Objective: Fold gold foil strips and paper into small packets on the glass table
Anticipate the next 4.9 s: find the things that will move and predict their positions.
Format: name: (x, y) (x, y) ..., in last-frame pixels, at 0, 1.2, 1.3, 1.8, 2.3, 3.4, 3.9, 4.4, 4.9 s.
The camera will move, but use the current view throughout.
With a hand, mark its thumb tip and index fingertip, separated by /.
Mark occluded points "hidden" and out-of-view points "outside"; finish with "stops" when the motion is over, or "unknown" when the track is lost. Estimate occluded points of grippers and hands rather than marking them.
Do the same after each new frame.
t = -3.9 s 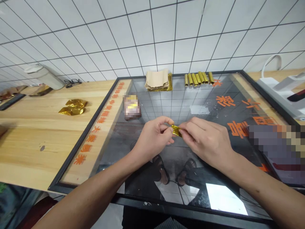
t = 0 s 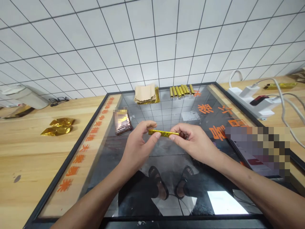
gold foil strip: (163, 134) (169, 148) (168, 150) (167, 143) (163, 142) (163, 137) (166, 137) stops
left hand: (159, 133)/(157, 127) (172, 147)/(170, 154) (172, 144)/(168, 151) (167, 137)/(163, 138) (170, 145)/(165, 146) unknown
right hand: (171, 136)/(172, 139) (169, 142)/(173, 148) (169, 140)/(171, 145) (168, 141)/(173, 145) (168, 146)/(173, 151) (165, 141)/(169, 139) (170, 138)/(170, 138) (167, 140)/(167, 140) (166, 140)/(170, 140)

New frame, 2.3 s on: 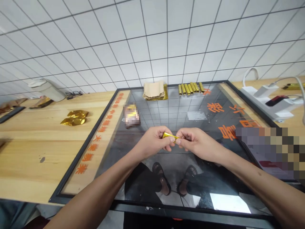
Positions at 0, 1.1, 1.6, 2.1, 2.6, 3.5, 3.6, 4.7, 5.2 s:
right hand: (176, 141)/(181, 146) (174, 136)/(177, 134) (179, 133)/(178, 134) (176, 135)/(176, 136) (175, 135)/(178, 136) (177, 131)/(178, 131) (177, 130)/(179, 131) (174, 135)/(178, 138) (177, 134)/(179, 135)

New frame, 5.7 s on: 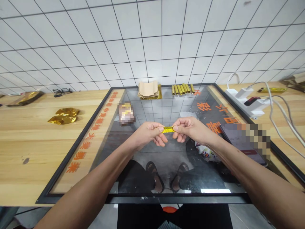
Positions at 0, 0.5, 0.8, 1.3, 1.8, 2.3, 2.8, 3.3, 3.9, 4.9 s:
gold foil strip: (168, 130) (168, 126) (169, 124) (169, 125) (168, 122) (167, 124) (167, 124) (168, 127) (168, 125) (166, 122)
left hand: (168, 128)/(166, 133) (164, 123)/(164, 127) (166, 123)/(167, 129) (169, 130)/(173, 128) (169, 128)/(171, 127) (172, 134)/(170, 129) (171, 135)/(167, 131) (170, 135)/(168, 130) (169, 133)/(170, 129) (164, 125)/(166, 118)
right hand: (170, 128)/(173, 130) (171, 126)/(170, 122) (170, 127)/(170, 120) (170, 128)/(170, 120) (173, 126)/(176, 115) (170, 128)/(172, 121) (172, 126)/(174, 118) (174, 127)/(174, 119) (174, 125)/(175, 118) (172, 122)/(175, 121)

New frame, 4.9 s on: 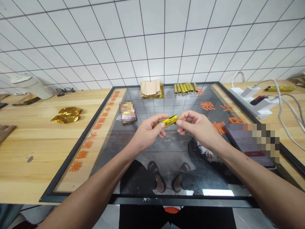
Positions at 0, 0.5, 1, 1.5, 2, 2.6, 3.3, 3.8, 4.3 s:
gold foil strip: (169, 122) (169, 122) (168, 124) (170, 124) (170, 124) (169, 125) (170, 126) stops
left hand: (167, 125)/(169, 118) (169, 125)/(171, 119) (170, 128)/(172, 122) (171, 130)/(173, 124) (172, 130)/(173, 124) (171, 131)/(172, 125) (170, 132)/(173, 131) (166, 132)/(169, 131) (167, 133)/(171, 129)
right hand: (175, 122)/(179, 121) (175, 125)/(179, 122) (174, 126)/(177, 122) (174, 128)/(176, 121) (176, 127)/(176, 128) (175, 129)/(175, 125) (175, 130)/(174, 124) (177, 130)/(176, 133) (175, 132)/(174, 129)

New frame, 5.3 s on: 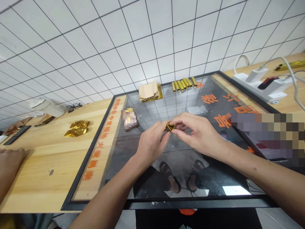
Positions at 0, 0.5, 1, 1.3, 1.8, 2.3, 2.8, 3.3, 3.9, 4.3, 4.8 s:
gold foil strip: (170, 127) (169, 127) (170, 128) (173, 131) (168, 133) (169, 136) (168, 135) (170, 132) (175, 128) (176, 130) (175, 130)
left hand: (167, 132)/(172, 126) (168, 133)/(172, 130) (171, 134)/(173, 134) (174, 135)/(175, 136) (171, 125)/(178, 126) (173, 129)/(176, 122) (173, 127)/(174, 122) (172, 132)/(171, 123) (172, 135)/(171, 137) (171, 139)/(170, 144) (169, 139)/(170, 144)
right hand: (177, 130)/(172, 129) (177, 130)/(173, 130) (174, 131)/(172, 126) (173, 130)/(173, 126) (174, 122)/(177, 121) (171, 127)/(176, 127) (172, 127)/(176, 127) (174, 130)/(179, 128) (182, 131)/(181, 126) (184, 126)/(181, 129) (183, 131)/(184, 133)

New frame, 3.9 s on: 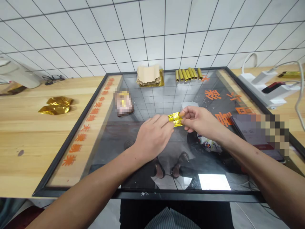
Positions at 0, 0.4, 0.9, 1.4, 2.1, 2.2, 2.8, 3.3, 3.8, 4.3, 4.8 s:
left hand: (170, 127)/(168, 129) (168, 131)/(165, 136) (166, 130)/(165, 136) (168, 127)/(168, 126) (162, 124)/(166, 126) (161, 124)/(166, 126) (160, 127)/(167, 124) (163, 122)/(165, 124) (162, 119)/(163, 123) (162, 119)/(162, 123) (162, 122)/(163, 125)
right hand: (181, 124)/(181, 118) (184, 120)/(181, 122) (181, 124)/(182, 126) (184, 122)/(181, 119) (186, 115)/(182, 113) (189, 114)/(183, 108) (184, 121)/(180, 122) (183, 121)/(179, 123) (182, 118)/(183, 122) (181, 117)/(183, 122) (183, 122)/(181, 123)

